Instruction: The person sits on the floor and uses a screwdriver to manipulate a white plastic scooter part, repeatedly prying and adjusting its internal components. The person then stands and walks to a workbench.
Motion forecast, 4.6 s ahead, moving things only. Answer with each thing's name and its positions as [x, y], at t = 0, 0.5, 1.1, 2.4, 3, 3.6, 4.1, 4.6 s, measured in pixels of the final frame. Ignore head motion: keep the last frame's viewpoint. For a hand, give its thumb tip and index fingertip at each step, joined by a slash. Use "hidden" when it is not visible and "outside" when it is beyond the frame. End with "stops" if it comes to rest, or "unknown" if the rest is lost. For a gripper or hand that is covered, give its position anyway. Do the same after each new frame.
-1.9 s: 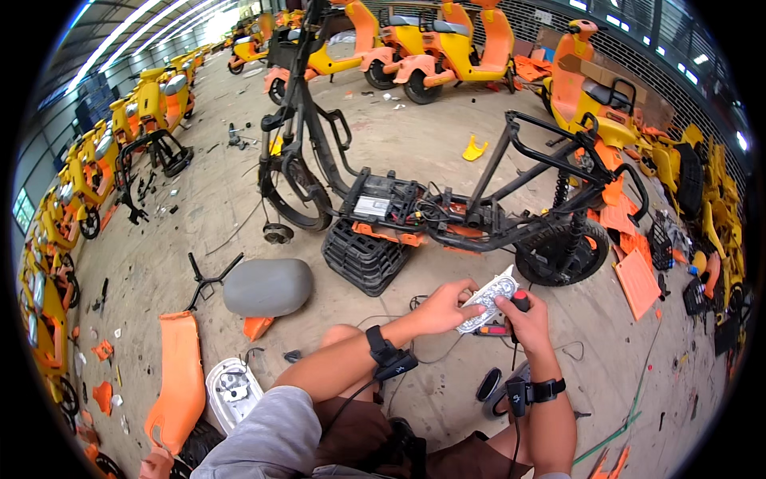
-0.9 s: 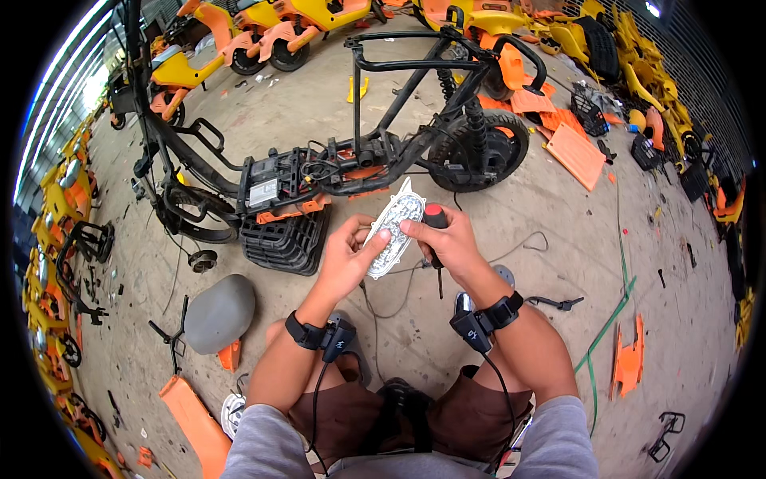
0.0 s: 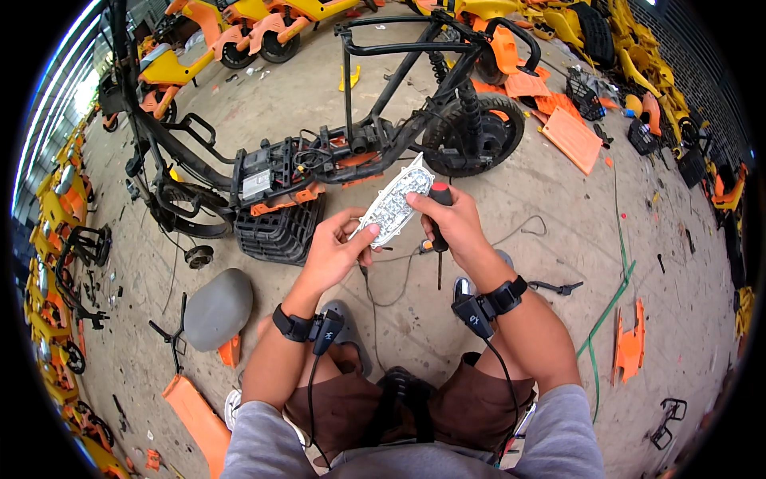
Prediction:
white plastic scooter light part: [396, 202] [383, 209] [401, 220] [403, 323] [402, 311] [402, 311] hidden hidden
red and black screwdriver: [439, 220] [430, 202] [440, 227] [427, 343] [425, 328] [425, 328] hidden hidden
left hand: [374, 227]/[373, 217] [359, 220]/[364, 230] [394, 238]/[392, 237] [394, 322]/[388, 321] [357, 269]/[389, 289] unknown
right hand: [407, 196]/[413, 201] [396, 205]/[398, 201] [418, 214]/[422, 217] [418, 331]/[431, 328] [418, 234]/[415, 188] [457, 179]/[461, 183] [290, 257]/[292, 259] [135, 290]/[150, 295]

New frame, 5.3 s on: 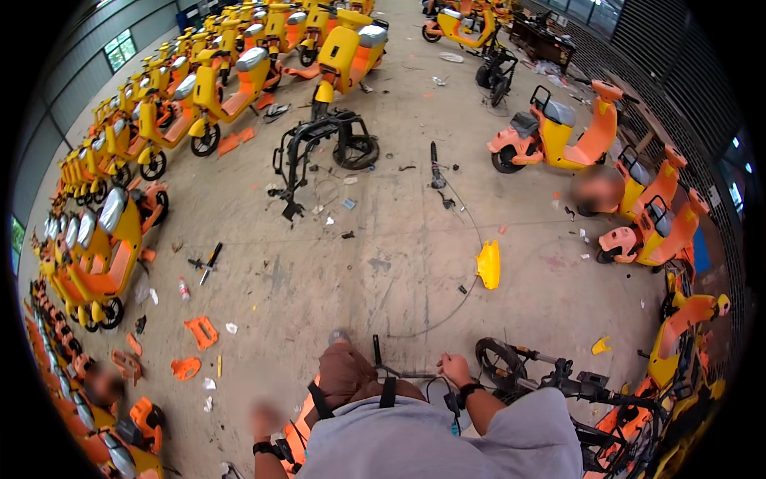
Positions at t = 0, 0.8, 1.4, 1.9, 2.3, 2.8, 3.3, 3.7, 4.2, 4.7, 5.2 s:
left hand: [270, 411]/[268, 403] [331, 213]/[329, 218] [373, 155]/[371, 159] [396, 97]/[395, 101] [419, 88]/[417, 92] [470, 83]/[469, 86] [493, 78]/[492, 80] [523, 70]/[521, 73] [525, 67]/[525, 69] [520, 54]/[520, 56] [517, 44]/[517, 45]
right hand: [443, 357]/[442, 362] [435, 301]/[438, 298] [492, 166]/[490, 162] [485, 153]/[484, 156] [502, 119]/[499, 121] [529, 95]/[527, 97] [549, 101]/[547, 103] [564, 99]/[563, 101] [569, 87]/[569, 89] [564, 80]/[564, 82] [547, 49]/[547, 50]

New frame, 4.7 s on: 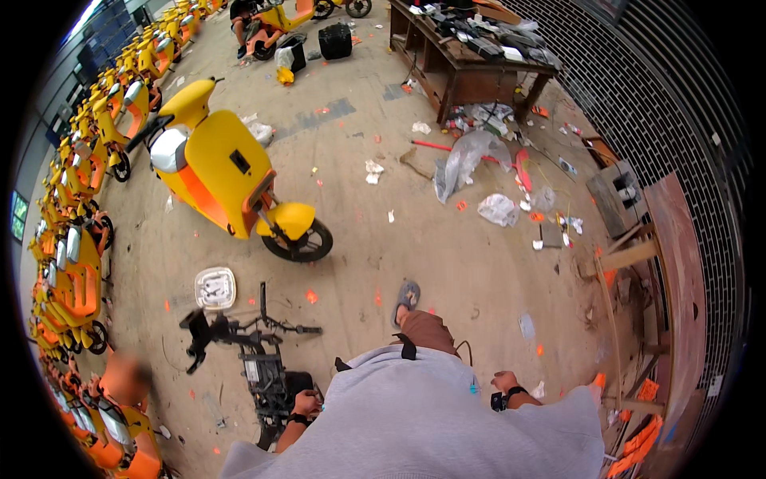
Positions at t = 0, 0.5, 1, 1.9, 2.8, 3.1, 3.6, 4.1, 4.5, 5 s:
left hand: [317, 396]/[320, 392] [320, 275]/[323, 278] [296, 164]/[298, 169] [315, 63]/[315, 66] [415, 13]/[416, 12] [420, 18]/[421, 15] [424, 10]/[429, 10] [433, 15]/[440, 14] [432, 17]/[442, 14] [418, 15]/[428, 14]
right hand: [493, 381]/[493, 375] [470, 195]/[466, 194] [447, 186]/[445, 192] [416, 67]/[416, 70] [399, 78]/[399, 82] [392, 82]/[392, 86] outside/[432, 5] [375, 61]/[374, 65] [360, 72]/[358, 77] [390, 67]/[388, 72]

